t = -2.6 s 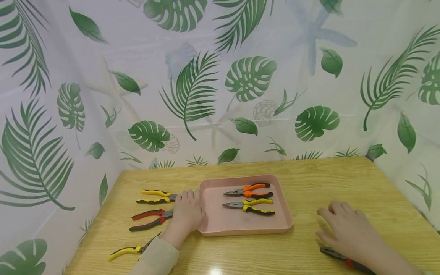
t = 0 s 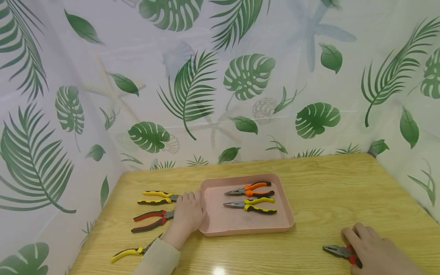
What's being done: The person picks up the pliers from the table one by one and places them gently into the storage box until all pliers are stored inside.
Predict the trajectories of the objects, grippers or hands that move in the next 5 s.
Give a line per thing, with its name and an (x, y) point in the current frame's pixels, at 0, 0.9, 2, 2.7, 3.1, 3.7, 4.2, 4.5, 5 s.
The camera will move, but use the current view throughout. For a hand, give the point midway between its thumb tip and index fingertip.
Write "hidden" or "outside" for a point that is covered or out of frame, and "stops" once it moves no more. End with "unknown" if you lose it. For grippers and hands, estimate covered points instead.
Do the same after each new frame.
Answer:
red and black combination pliers: (350, 255) (349, 254) (350, 253) (343, 242) (341, 233) (336, 227) (330, 224) (326, 223) (321, 222)
right hand: (339, 243) (339, 248) (339, 248) (343, 235) (342, 228) (335, 224) (331, 221) (326, 218) (318, 216)

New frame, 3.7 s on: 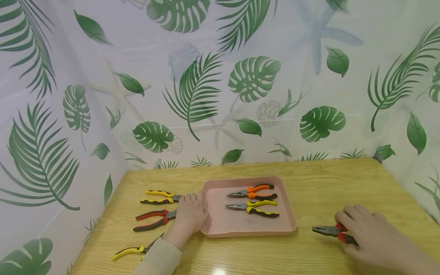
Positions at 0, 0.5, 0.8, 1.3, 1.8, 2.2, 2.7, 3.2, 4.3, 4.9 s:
red and black combination pliers: (340, 232) (334, 229) (330, 228) (324, 226) (317, 223) (313, 220) (304, 215) (294, 212) (278, 211) (271, 213)
right hand: (339, 229) (335, 225) (329, 223) (321, 221) (315, 216) (312, 214) (306, 210) (295, 206) (279, 203) (273, 204)

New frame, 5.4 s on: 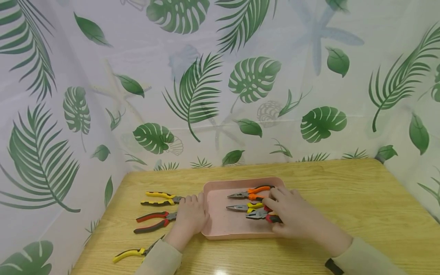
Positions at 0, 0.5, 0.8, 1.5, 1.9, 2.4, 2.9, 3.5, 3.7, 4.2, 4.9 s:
red and black combination pliers: (268, 215) (265, 217) (263, 218) (258, 220) (256, 222) (254, 223) (253, 224) (256, 225) (256, 225) (257, 226) (261, 224)
right hand: (273, 210) (269, 210) (265, 210) (262, 211) (261, 213) (260, 213) (259, 213) (259, 210) (261, 211) (262, 208) (262, 207)

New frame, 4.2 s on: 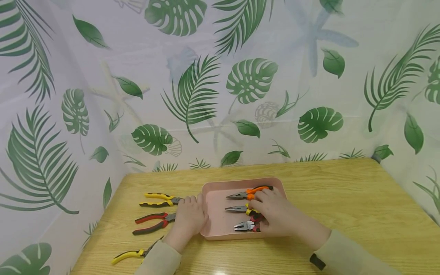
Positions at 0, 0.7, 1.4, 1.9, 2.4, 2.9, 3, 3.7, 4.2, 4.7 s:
right hand: (260, 208) (260, 207) (268, 201) (276, 202) (278, 197) (281, 193) (282, 192) (287, 191) (288, 193) (286, 194)

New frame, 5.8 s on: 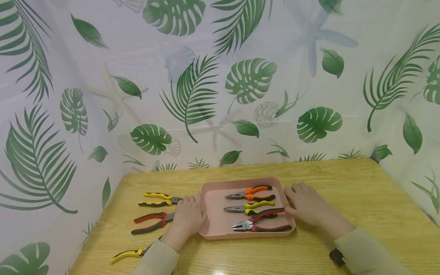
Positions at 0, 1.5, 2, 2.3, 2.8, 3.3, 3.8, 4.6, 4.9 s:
left hand: (210, 200) (210, 196) (207, 195) (205, 195) (197, 196) (188, 196) (180, 195) (174, 193) (175, 194)

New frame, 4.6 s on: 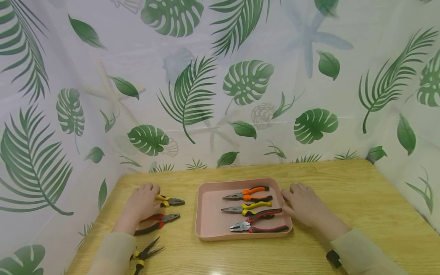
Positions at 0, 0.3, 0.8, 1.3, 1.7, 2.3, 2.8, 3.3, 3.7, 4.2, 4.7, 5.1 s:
yellow and black combination pliers: (163, 201) (162, 201) (165, 200) (165, 201) (164, 200) (162, 200) (161, 198) (161, 197) (164, 196) (169, 193) (174, 191) (180, 188)
left hand: (171, 194) (172, 195) (173, 197) (175, 198) (174, 199) (172, 198) (172, 195) (172, 194) (172, 193) (175, 189) (179, 187) (184, 184)

